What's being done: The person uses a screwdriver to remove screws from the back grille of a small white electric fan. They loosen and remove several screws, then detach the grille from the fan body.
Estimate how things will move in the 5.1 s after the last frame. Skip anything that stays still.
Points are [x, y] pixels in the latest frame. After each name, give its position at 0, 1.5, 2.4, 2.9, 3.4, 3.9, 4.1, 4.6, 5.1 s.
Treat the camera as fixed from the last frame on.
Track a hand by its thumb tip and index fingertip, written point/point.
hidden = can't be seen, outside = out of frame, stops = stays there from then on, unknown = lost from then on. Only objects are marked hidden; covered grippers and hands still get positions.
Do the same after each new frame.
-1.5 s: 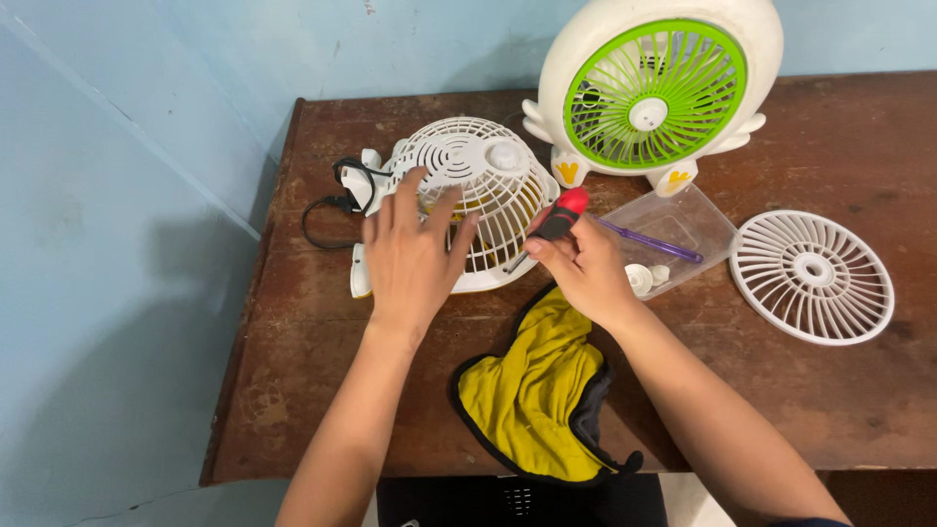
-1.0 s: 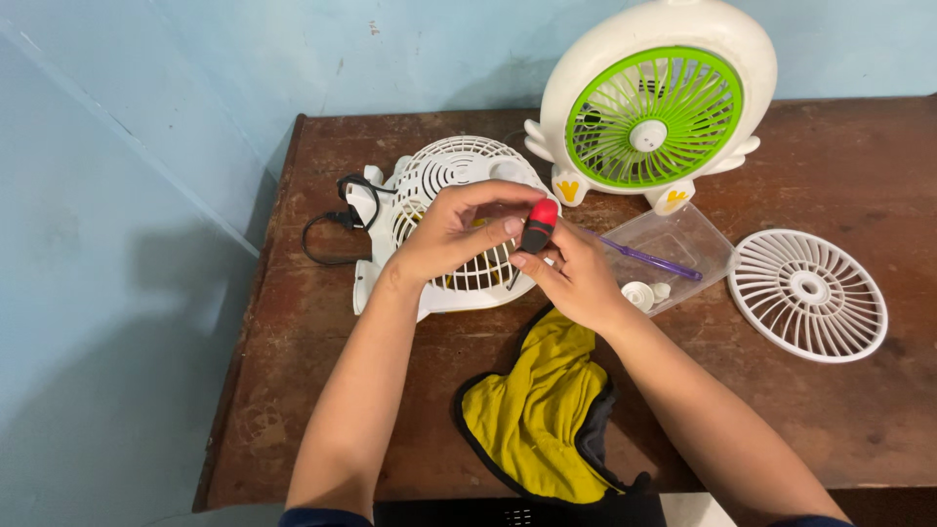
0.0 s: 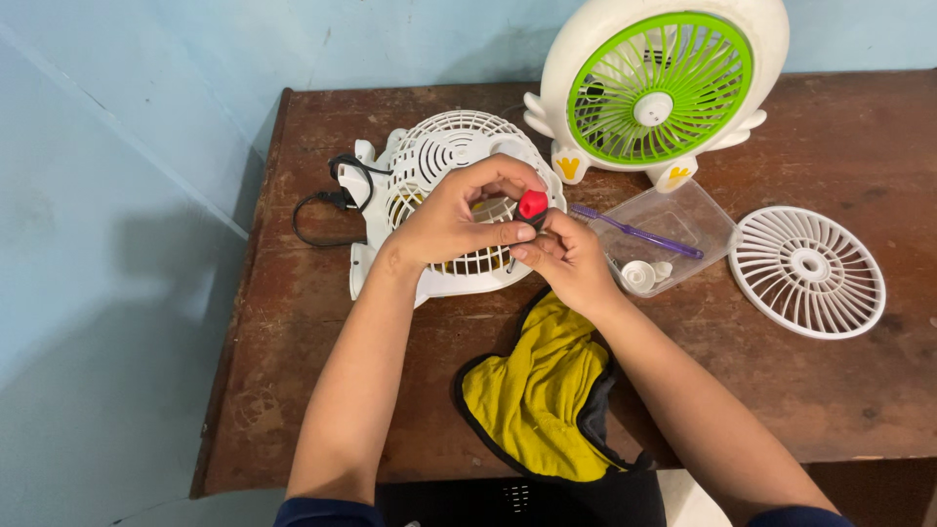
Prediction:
left hand: [528, 233]/[539, 187] [521, 239]/[540, 199] [519, 243]/[541, 210] [533, 255]/[533, 218] [547, 259]/[542, 210] [525, 245]/[529, 204] [534, 256]/[535, 217] [527, 251]/[530, 207] [523, 254]/[524, 202]
right hand: [518, 250]/[520, 228] [521, 257]/[529, 239] [527, 257]/[518, 235] [526, 262]/[529, 245] [526, 261]/[533, 227] [531, 254]/[516, 233] [514, 261]/[527, 227] [518, 253]/[518, 239] [530, 257]/[524, 252]

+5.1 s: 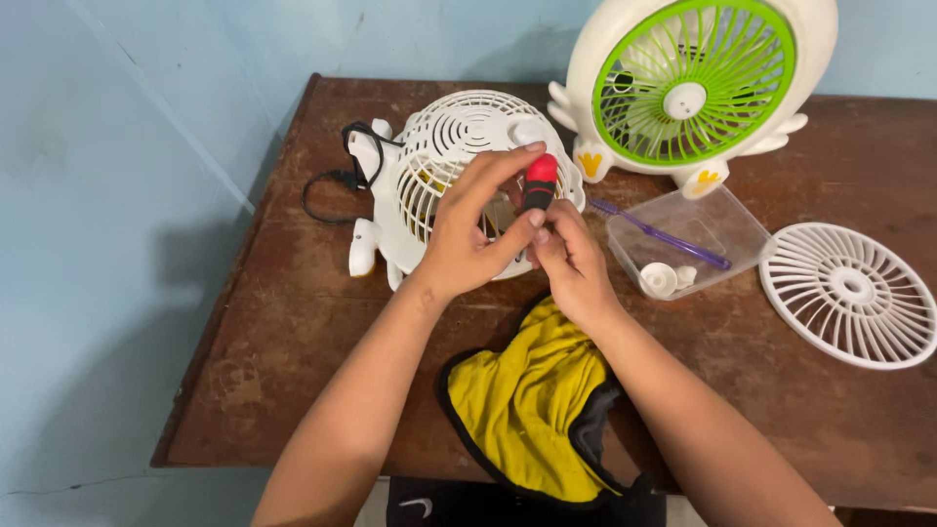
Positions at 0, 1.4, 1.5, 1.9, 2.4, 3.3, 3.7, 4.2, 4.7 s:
left hand: [531, 222]/[535, 160] [539, 221]/[530, 157] [541, 223]/[533, 154] [536, 212]/[537, 167] [527, 207]/[529, 167] [543, 222]/[547, 176] [531, 203]/[542, 177] [529, 205]/[542, 171] [542, 218]/[533, 176]
right hand: [540, 236]/[534, 233] [535, 240]/[534, 211] [531, 241]/[546, 206] [539, 235]/[533, 214] [534, 236]/[527, 228] [528, 241]/[534, 224] [536, 242]/[525, 223] stops

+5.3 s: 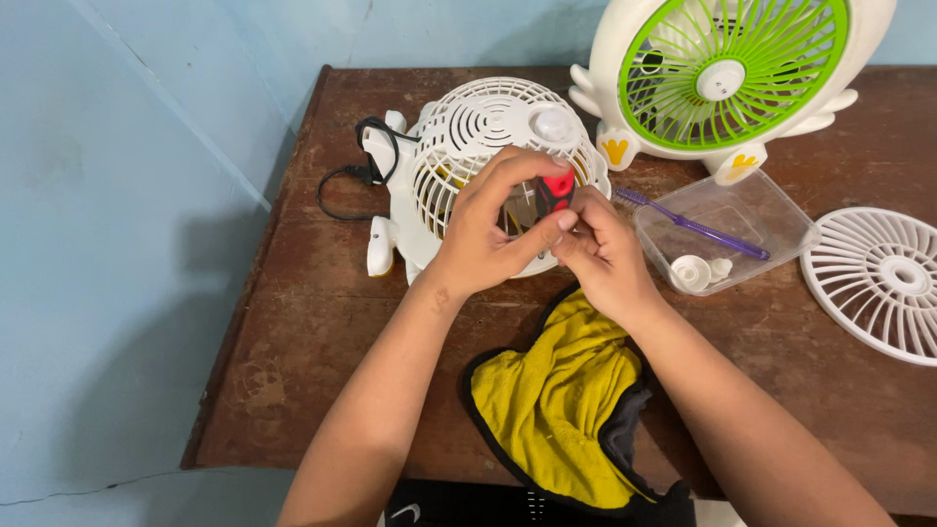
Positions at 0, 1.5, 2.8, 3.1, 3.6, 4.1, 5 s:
left hand: [563, 216]/[554, 168] [569, 223]/[570, 167] [568, 217]/[560, 152] [548, 207]/[557, 159] [565, 216]/[566, 146] [565, 213]/[564, 146] [554, 206]/[557, 139]
right hand: [551, 234]/[555, 217] [548, 248]/[567, 201] [556, 244]/[567, 200] [561, 234]/[552, 218] [555, 234]/[563, 211] [554, 234]/[559, 206] [565, 226]/[554, 202]

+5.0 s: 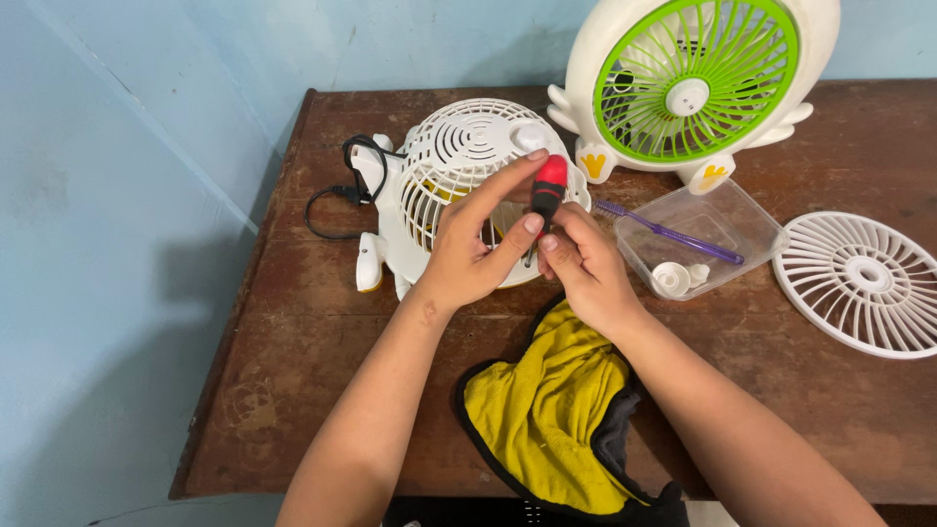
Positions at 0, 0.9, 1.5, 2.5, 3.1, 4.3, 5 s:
red and black screwdriver: [542, 205] [547, 209] [542, 210] [544, 214] [546, 214] [545, 227] [543, 219]
left hand: [535, 219]/[535, 156] [552, 228]/[547, 173] [548, 229]/[547, 178] [543, 225]/[543, 185] [549, 230]/[549, 180] [555, 229]/[556, 196] [554, 228]/[563, 181]
right hand: [545, 238]/[533, 216] [540, 248]/[548, 220] [542, 252]/[550, 216] [542, 242]/[531, 231] [546, 240]/[536, 245] [539, 255]/[547, 215] [534, 258]/[535, 233]

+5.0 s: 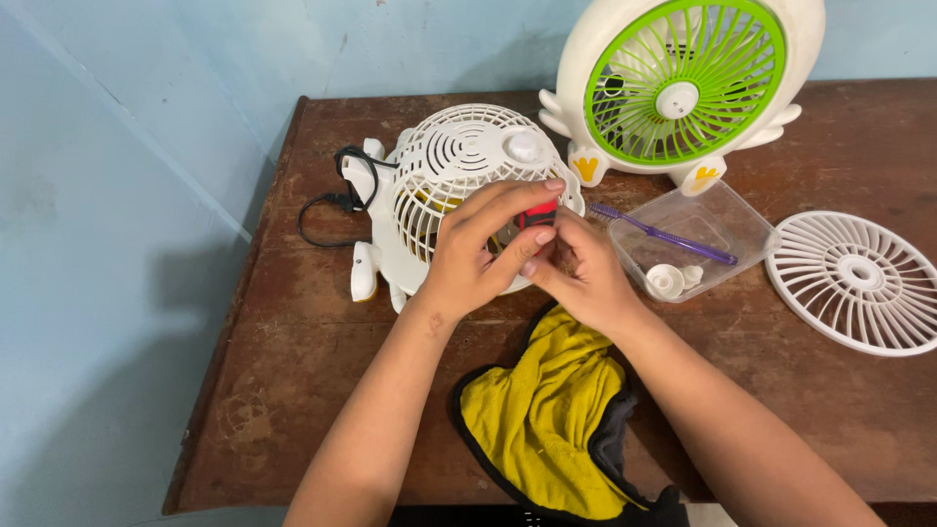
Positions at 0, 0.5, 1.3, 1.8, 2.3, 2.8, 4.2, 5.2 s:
red and black screwdriver: [536, 222] [541, 225] [541, 224] [544, 218] [566, 209] [551, 301] [534, 318] [534, 318]
white and yellow electric fan: [467, 199] [467, 199] [467, 199] [467, 199] [467, 199] [465, 201] [452, 172] [450, 151]
left hand: [548, 231]/[556, 184] [546, 222]/[560, 182] [552, 235]/[547, 196] [505, 217]/[520, 170] [512, 229]/[517, 198] [518, 247]/[520, 186] [392, 183]/[347, 171] [501, 228]/[465, 182]
right hand: [528, 262]/[529, 236] [530, 250]/[524, 237] [532, 239]/[540, 229] [545, 234]/[522, 223] [562, 222]/[541, 212] [564, 326]/[555, 298] [527, 254]/[538, 207] [531, 198]/[524, 148]

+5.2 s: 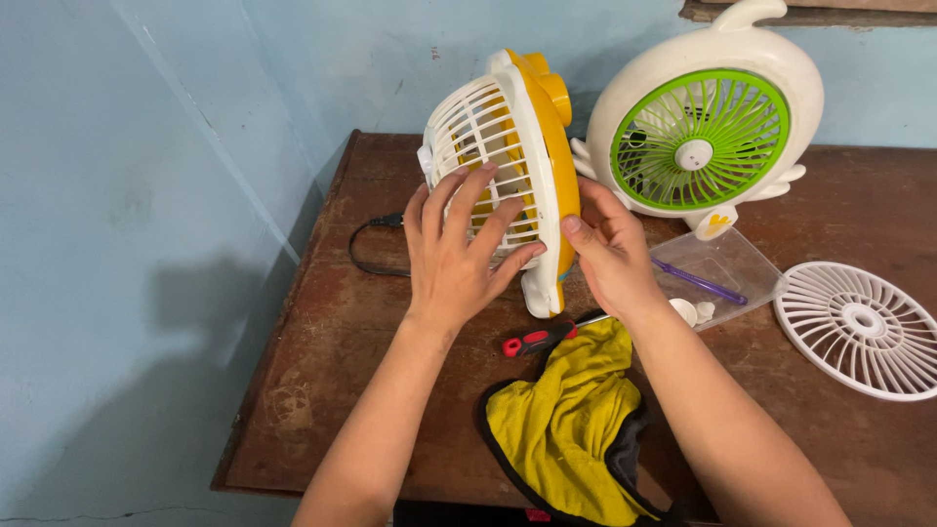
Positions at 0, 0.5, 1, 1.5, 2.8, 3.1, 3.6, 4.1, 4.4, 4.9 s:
red and black screwdriver: [558, 335] [558, 335] [558, 335] [558, 335] [424, 252] [418, 143] [445, 83] [447, 89] [468, 103] [486, 102]
white and yellow electric fan: [502, 176] [501, 173] [506, 176] [505, 177] [505, 177] [517, 178] [520, 162] [535, 164] [550, 165] [554, 167]
left hand: [541, 245]/[515, 202] [538, 247]/[506, 212] [537, 252]/[508, 214] [519, 269]/[520, 249] [387, 269]/[365, 249] [381, 157]/[356, 136] [413, 88]/[392, 69] [421, 94]/[391, 73] [451, 119]/[419, 90] [469, 125]/[439, 99]
right hand: [568, 222]/[564, 180] [573, 221]/[569, 180] [572, 213]/[561, 181] [573, 251]/[570, 204] [602, 189]/[592, 167] [586, 99]/[587, 77] [563, 128]/[573, 74] [567, 141]/[581, 88] [606, 130]/[606, 81] [611, 132]/[606, 86]

